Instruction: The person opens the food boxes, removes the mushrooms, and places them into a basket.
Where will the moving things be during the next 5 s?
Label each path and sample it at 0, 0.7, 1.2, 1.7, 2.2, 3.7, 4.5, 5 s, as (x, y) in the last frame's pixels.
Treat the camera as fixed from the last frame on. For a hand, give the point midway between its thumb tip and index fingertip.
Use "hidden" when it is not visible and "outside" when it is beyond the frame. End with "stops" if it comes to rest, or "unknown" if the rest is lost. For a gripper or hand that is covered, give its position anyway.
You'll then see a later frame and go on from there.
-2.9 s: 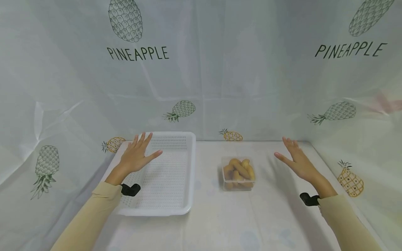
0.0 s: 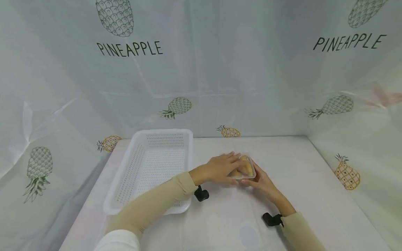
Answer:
clear plastic box lid: (238, 166) (237, 166) (237, 165) (237, 165) (237, 165) (236, 150) (235, 143) (234, 140)
left hand: (245, 174) (251, 177) (252, 177) (252, 177) (252, 176) (244, 150) (236, 135) (230, 128)

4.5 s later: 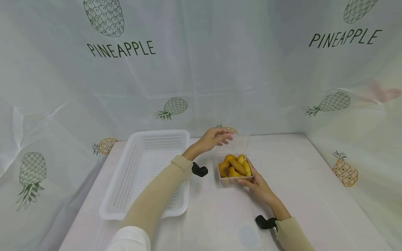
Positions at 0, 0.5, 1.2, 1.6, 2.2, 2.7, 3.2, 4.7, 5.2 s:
clear plastic box lid: (232, 143) (231, 140) (229, 140) (229, 141) (227, 147) (227, 150) (227, 151) (226, 142) (226, 142)
left hand: (233, 135) (226, 128) (217, 129) (216, 132) (215, 138) (214, 145) (213, 145) (223, 131) (237, 146)

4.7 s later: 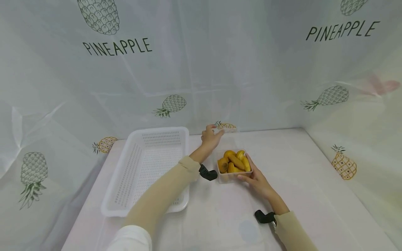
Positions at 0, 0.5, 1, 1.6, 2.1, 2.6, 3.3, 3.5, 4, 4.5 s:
left hand: (221, 128) (236, 142) (237, 152) (236, 155) (236, 156) (237, 157) stops

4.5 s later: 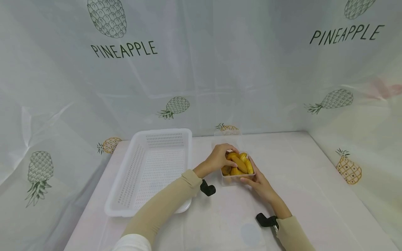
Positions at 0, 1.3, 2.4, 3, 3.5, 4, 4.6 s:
long yellow mushroom: (237, 162) (235, 151) (187, 139) (166, 146) (174, 162) stops
left hand: (241, 161) (235, 151) (182, 139) (161, 146) (156, 148) (162, 143) (183, 138)

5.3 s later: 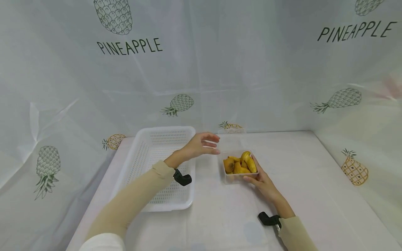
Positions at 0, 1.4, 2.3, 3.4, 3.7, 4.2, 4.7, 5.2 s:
stubby yellow mushroom with brownish cap: (229, 165) (229, 165) (231, 164) (230, 157) (227, 154) (213, 146) (191, 142) (172, 146)
left hand: (220, 147) (234, 165) (235, 165) (233, 154) (230, 148) (213, 140) (190, 135) (168, 140)

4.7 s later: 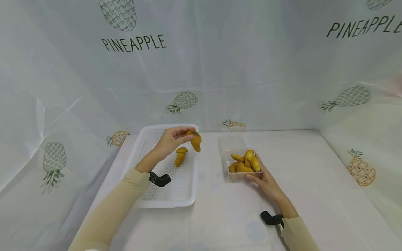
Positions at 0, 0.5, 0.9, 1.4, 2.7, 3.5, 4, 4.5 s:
stubby yellow mushroom with brownish cap: (195, 140) (176, 144) (163, 151) (166, 155) stops
left hand: (194, 133) (172, 138) (160, 144) (152, 146) (191, 133) (234, 147) (247, 160) (250, 164)

